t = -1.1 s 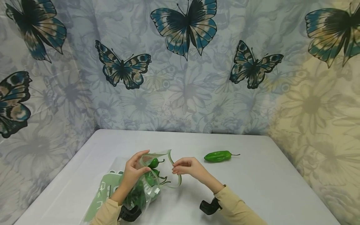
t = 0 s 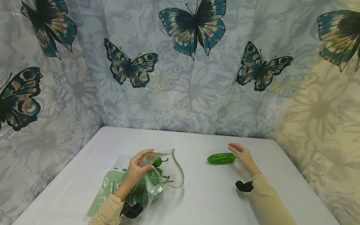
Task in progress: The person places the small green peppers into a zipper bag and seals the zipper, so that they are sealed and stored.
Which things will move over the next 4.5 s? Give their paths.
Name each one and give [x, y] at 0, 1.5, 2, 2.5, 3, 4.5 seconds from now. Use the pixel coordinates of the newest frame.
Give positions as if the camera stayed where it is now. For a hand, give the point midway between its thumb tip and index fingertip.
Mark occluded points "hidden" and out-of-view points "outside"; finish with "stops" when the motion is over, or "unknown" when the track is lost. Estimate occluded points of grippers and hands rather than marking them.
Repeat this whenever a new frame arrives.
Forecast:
small green pepper: [222, 158] [220, 157] [219, 156] [215, 155] [212, 155] [191, 162]
right hand: [235, 145] [234, 160] [234, 157] [230, 154] [227, 153] [209, 157]

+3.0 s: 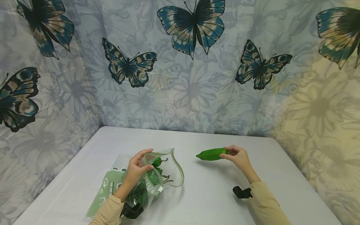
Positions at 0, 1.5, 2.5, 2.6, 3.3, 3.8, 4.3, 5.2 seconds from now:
small green pepper: [212, 154] [190, 161] [168, 165] [166, 165] [160, 167] [156, 169] [155, 171] [150, 171]
right hand: [227, 152] [209, 157] [184, 163] [181, 163] [175, 165] [169, 166] [168, 167] [161, 172]

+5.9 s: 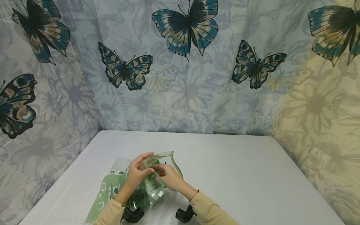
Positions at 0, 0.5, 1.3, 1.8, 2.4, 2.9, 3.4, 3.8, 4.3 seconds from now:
clear zipper bag with green dinosaur print: [133, 189] [134, 188] [138, 189] [139, 189] [140, 190] [140, 189] [140, 188] stops
left hand: [158, 162] [159, 162] [169, 167] [179, 182] [187, 203] [189, 209] [190, 215] [190, 216] [188, 219]
right hand: [156, 173] [157, 172] [187, 174] [192, 178] [197, 189] [194, 199] [191, 212] [189, 218] [188, 223]

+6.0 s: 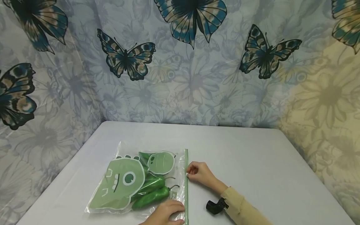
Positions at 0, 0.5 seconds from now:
right hand: [192, 174] [193, 164]

